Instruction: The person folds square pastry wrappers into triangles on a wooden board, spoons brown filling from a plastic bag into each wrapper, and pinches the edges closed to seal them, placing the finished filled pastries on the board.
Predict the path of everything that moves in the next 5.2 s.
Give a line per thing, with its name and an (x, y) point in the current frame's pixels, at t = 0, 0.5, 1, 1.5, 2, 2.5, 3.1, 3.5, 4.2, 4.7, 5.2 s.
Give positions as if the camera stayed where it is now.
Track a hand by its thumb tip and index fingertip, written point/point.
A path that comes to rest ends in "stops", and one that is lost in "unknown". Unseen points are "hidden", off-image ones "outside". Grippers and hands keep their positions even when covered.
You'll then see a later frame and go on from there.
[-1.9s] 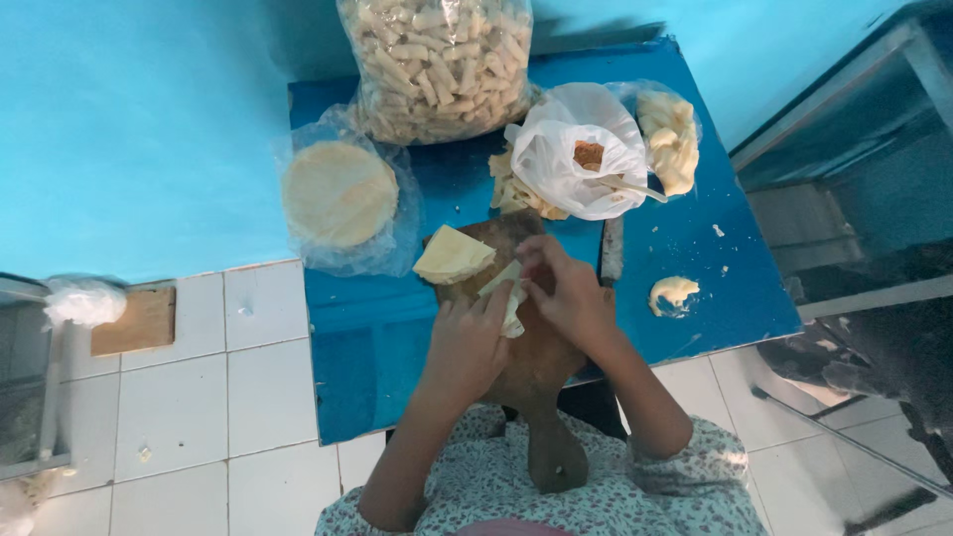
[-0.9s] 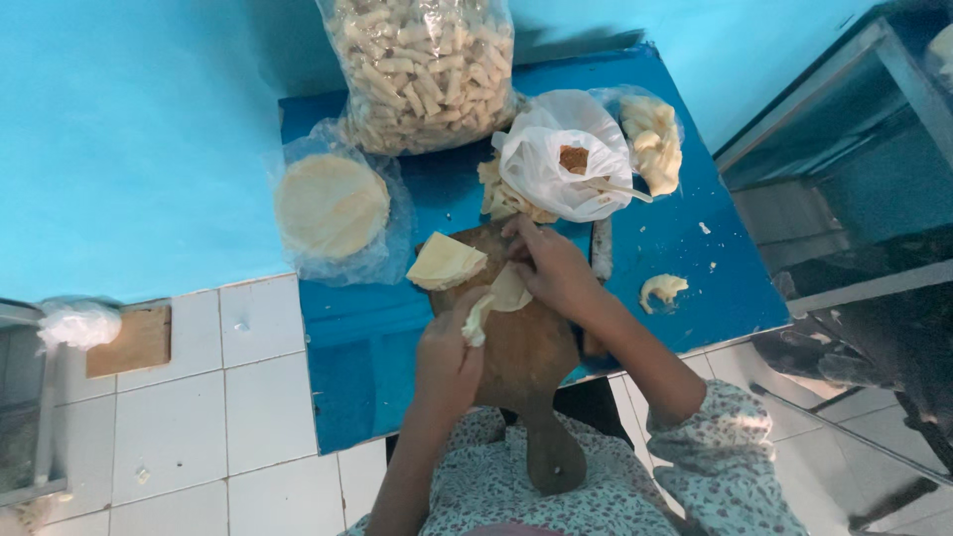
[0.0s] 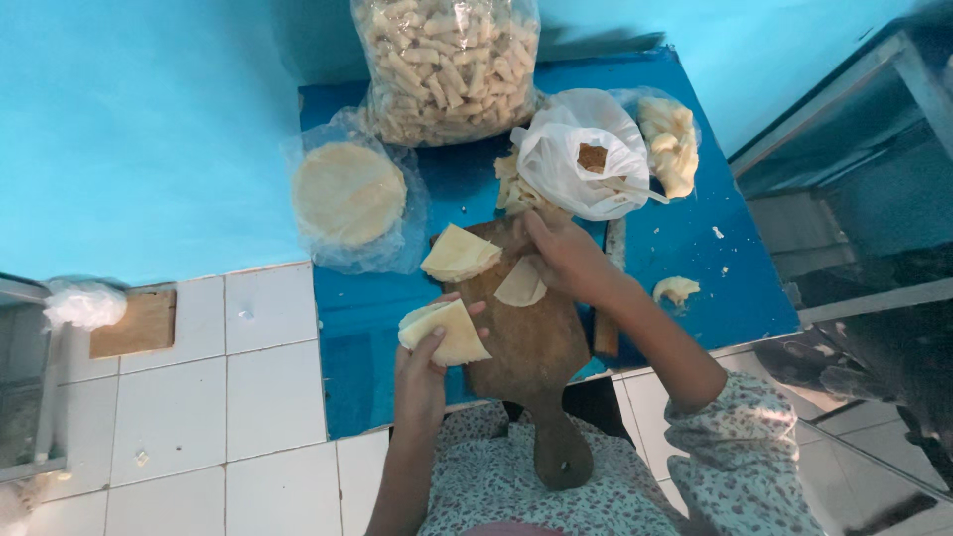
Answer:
stack of wedge-shaped pastry wrappers: (445, 332) (450, 328) (474, 314) (484, 317) (490, 317) (478, 318) (470, 320) (504, 317) (511, 325) (486, 325) (466, 300)
single thin pastry wrapper: (521, 284) (513, 277) (518, 264) stops
single thin pastry wrapper: hidden hidden hidden hidden (502, 332) (546, 309) (531, 284) (540, 277) stops
single thin pastry wrapper: hidden hidden hidden hidden hidden hidden hidden hidden hidden (536, 322) (560, 313)
left hand: (440, 327)/(454, 295) (437, 319)/(455, 289) (436, 319)/(478, 279) (444, 337)/(474, 280) (501, 325)/(480, 276) (459, 307)/(478, 275) (438, 314)/(466, 278) (472, 322)/(504, 282) (512, 337)/(509, 281) (468, 316)/(494, 285) (480, 289)/(461, 264)
right hand: (527, 263)/(523, 236) (513, 249)/(513, 231) (478, 342)/(511, 315) (493, 350)/(535, 327) (520, 341)/(558, 323) (592, 290)/(608, 281) (538, 304)/(563, 291) (503, 357)/(538, 335) (523, 350)/(559, 334) (562, 315)/(587, 308) (586, 297)/(606, 295)

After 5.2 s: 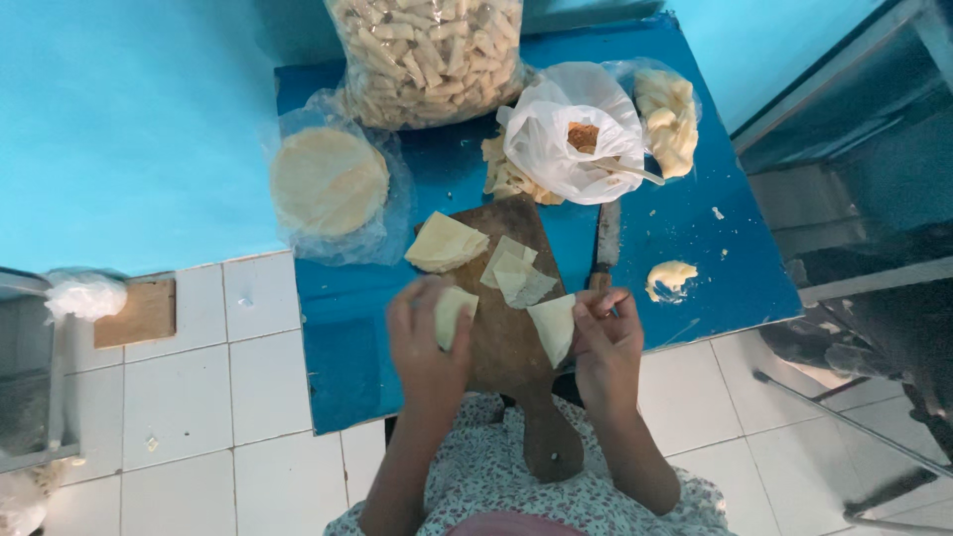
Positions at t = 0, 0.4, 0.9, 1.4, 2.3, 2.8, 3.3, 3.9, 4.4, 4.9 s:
single thin pastry wrapper: (552, 326) (523, 331) (548, 324) (585, 320) (538, 340) (598, 305) (542, 311) (525, 298) stops
single thin pastry wrapper: hidden hidden (493, 325) (536, 361) (536, 361) (536, 361) (536, 361) (536, 361) (526, 362) (530, 397)
left hand: (465, 307)/(443, 282) (528, 342)/(523, 335) (463, 325)/(466, 319) (503, 340)/(499, 322) (522, 341)/(517, 331) (538, 305)/(545, 272) (502, 306)/(502, 290) (511, 307)/(505, 295) (477, 307)/(467, 291) (532, 375)/(531, 351)
right hand: (580, 309)/(602, 306) (542, 342)/(576, 331) (592, 314)/(612, 311) (624, 316)/(656, 318) (568, 339)/(596, 312) (616, 295)/(648, 276) (569, 305)/(592, 275) (540, 293)/(563, 269) (547, 360)/(566, 328) (551, 404)/(550, 379)

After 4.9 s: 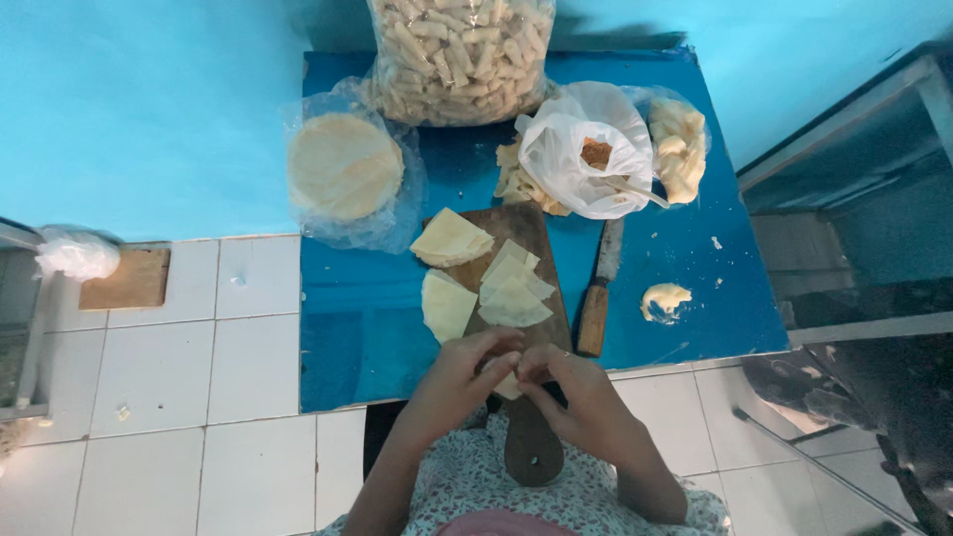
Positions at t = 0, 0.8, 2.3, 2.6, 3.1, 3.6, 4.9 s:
single thin pastry wrapper: (509, 381) (521, 321) (508, 320) stops
single thin pastry wrapper: hidden hidden (382, 302) (457, 333) (497, 344) (572, 336) (521, 337)
single thin pastry wrapper: hidden hidden hidden hidden hidden (452, 326) (523, 360)
left hand: (514, 359)/(515, 338) (508, 321)/(506, 302) (344, 298)/(355, 297) (447, 354)/(444, 331) (498, 359)/(496, 355) (437, 321)/(431, 323) (472, 329)/(464, 319)
right hand: (529, 389)/(530, 364) (535, 323)/(558, 295) (428, 350)/(437, 317) (453, 364)/(478, 342) (506, 379)/(539, 344) (603, 332)/(628, 315) (566, 348)/(588, 324)

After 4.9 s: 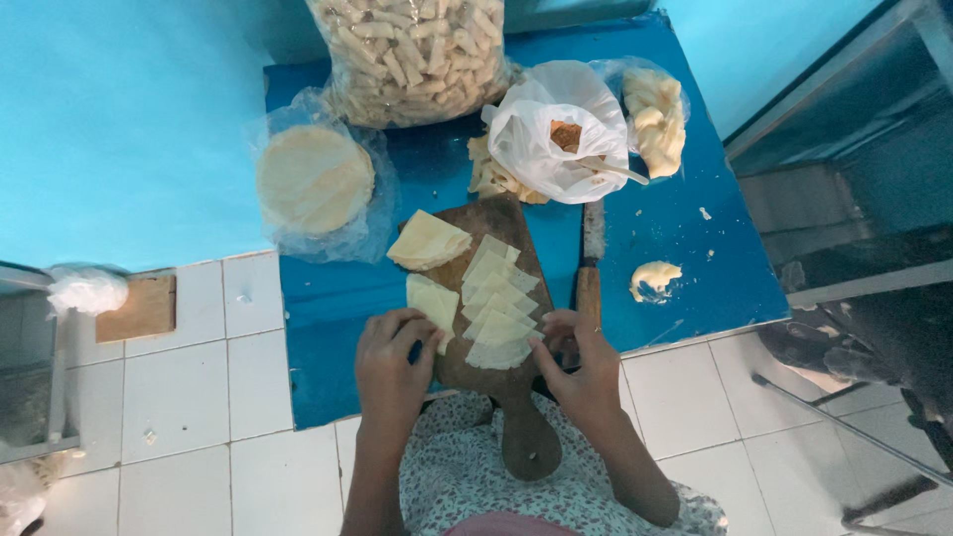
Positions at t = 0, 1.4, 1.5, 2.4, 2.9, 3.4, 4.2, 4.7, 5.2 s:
single thin pastry wrapper: hidden hidden hidden hidden (471, 353) (515, 403) stops
left hand: (438, 335)/(429, 327) (493, 384)/(485, 352) (494, 384)/(484, 351) (418, 332)/(414, 327) (474, 391)/(465, 377) (507, 420)/(495, 383) (493, 392)/(466, 366) (485, 417)/(470, 394) (504, 435)/(492, 410)
right hand: (532, 343)/(550, 318) (524, 375)/(528, 341) (523, 374)/(526, 341) (456, 383)/(438, 354) (497, 372)/(505, 345) (535, 411)/(558, 382) (691, 326)/(670, 290) (652, 357)/(633, 344) (530, 403)/(491, 382)

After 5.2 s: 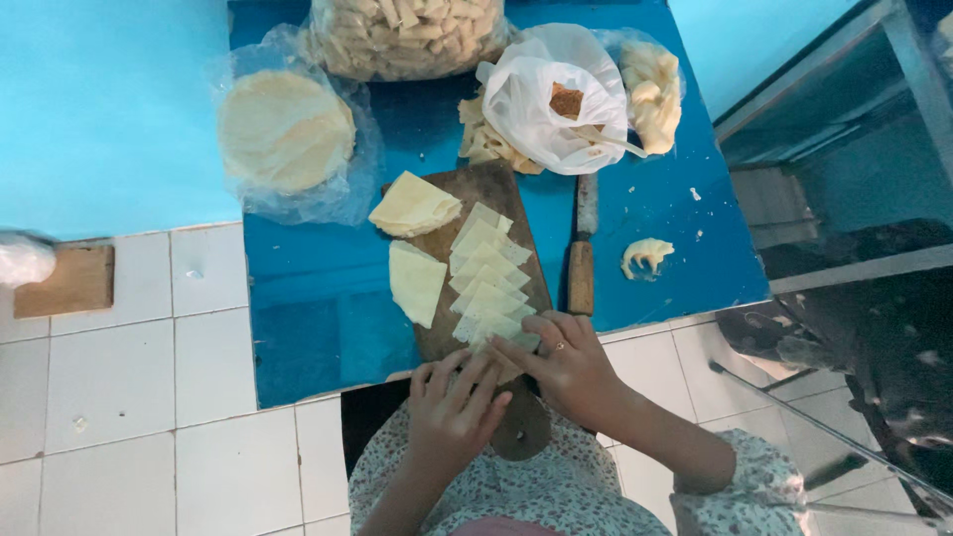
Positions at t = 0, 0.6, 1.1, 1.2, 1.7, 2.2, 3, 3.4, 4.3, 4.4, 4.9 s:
left hand: (504, 394)/(493, 367) (501, 393)/(489, 366) (488, 387)/(481, 358) (479, 370)/(472, 337) (473, 348)/(470, 322) (477, 345)/(473, 322) (482, 329)/(473, 295) (474, 328)/(467, 295) (480, 322)/(463, 292) (480, 324)/(464, 294) (484, 330)/(468, 300)
right hand: (532, 361)/(494, 336) (531, 336)/(484, 317) (532, 312)/(488, 289) (521, 328)/(477, 296) (522, 313)/(486, 282) (651, 296)/(619, 250) (538, 300)/(492, 269) (528, 292)/(496, 257) (529, 280)/(494, 248) (532, 277)/(498, 243) (542, 266)/(498, 234)

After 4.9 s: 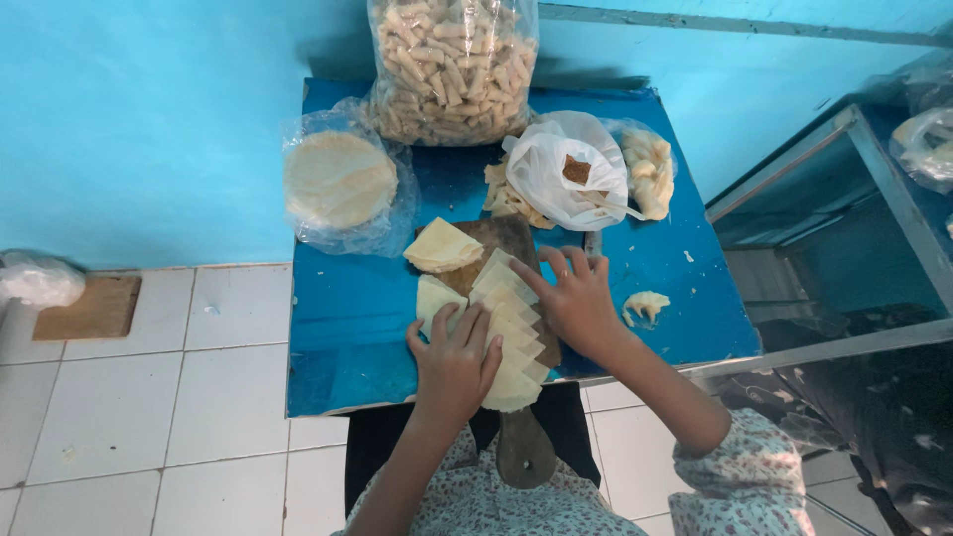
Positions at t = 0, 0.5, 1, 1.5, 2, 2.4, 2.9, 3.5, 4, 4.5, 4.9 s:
white plastic spoon: (614, 205) (614, 205) (614, 205) (614, 205) (614, 205) (620, 192) (605, 189) (638, 191) (632, 208) (558, 380) (549, 396)
left hand: (496, 340)/(484, 313) (497, 329)/(484, 298) (493, 325)/(481, 296) (492, 326)/(481, 297) (491, 324)/(481, 294) (481, 350)/(472, 316) (486, 398)/(475, 373) (496, 413)/(476, 393) (494, 406)/(485, 386) (502, 400)/(492, 377) (509, 404)/(498, 382)
right hand: (549, 293)/(514, 261) (540, 293)/(513, 255) (531, 282)/(499, 242) (547, 259)/(507, 250) (619, 197)/(626, 179) (622, 191)/(645, 170) (613, 188)/(617, 167) (662, 184)/(689, 162) (657, 202)/(681, 178) (592, 374)/(603, 355) (590, 415)/(595, 416)

